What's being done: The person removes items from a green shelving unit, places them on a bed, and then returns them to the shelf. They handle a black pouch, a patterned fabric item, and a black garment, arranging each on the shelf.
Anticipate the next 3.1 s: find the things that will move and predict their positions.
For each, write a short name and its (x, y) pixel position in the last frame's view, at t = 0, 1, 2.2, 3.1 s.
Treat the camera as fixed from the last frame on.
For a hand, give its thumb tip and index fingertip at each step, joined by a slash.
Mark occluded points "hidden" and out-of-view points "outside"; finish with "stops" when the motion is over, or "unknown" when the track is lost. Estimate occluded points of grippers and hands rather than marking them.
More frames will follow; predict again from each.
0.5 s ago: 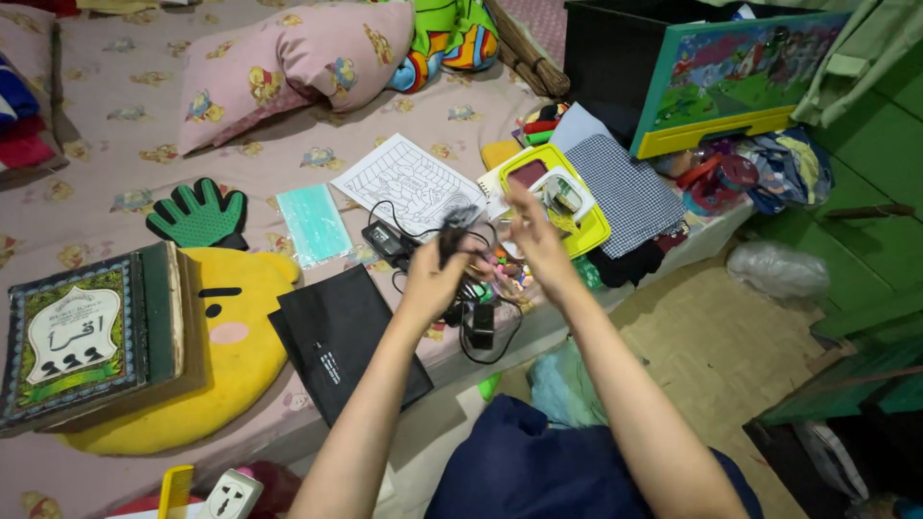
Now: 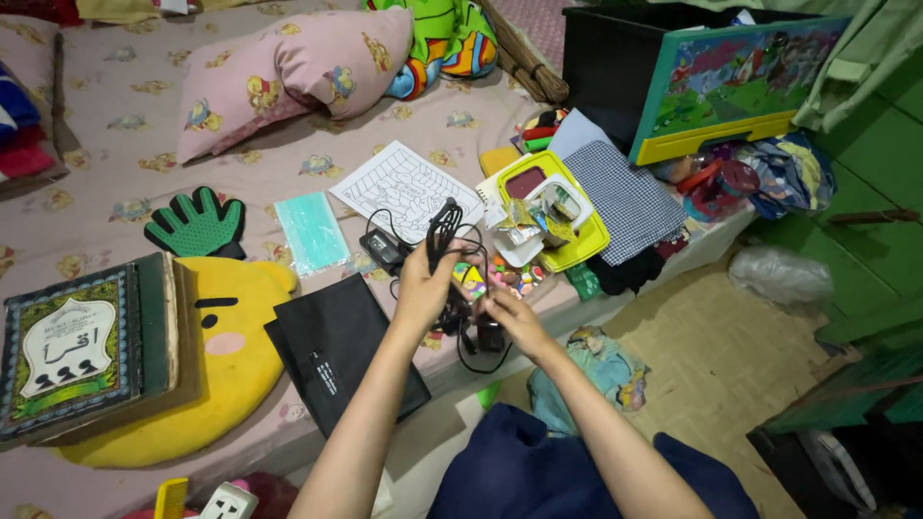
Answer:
black power cable with adapter: (453, 267) (446, 294) (453, 296) (465, 296)
black pouch with white print: (346, 353) (348, 351) (387, 356) (389, 332)
left hand: (471, 252)/(472, 247) (394, 315)/(389, 293) (400, 300)/(395, 304) (442, 298)/(443, 305)
right hand: (483, 302)/(476, 310) (437, 282)/(438, 288) (447, 293)/(447, 295) (462, 302)/(462, 307)

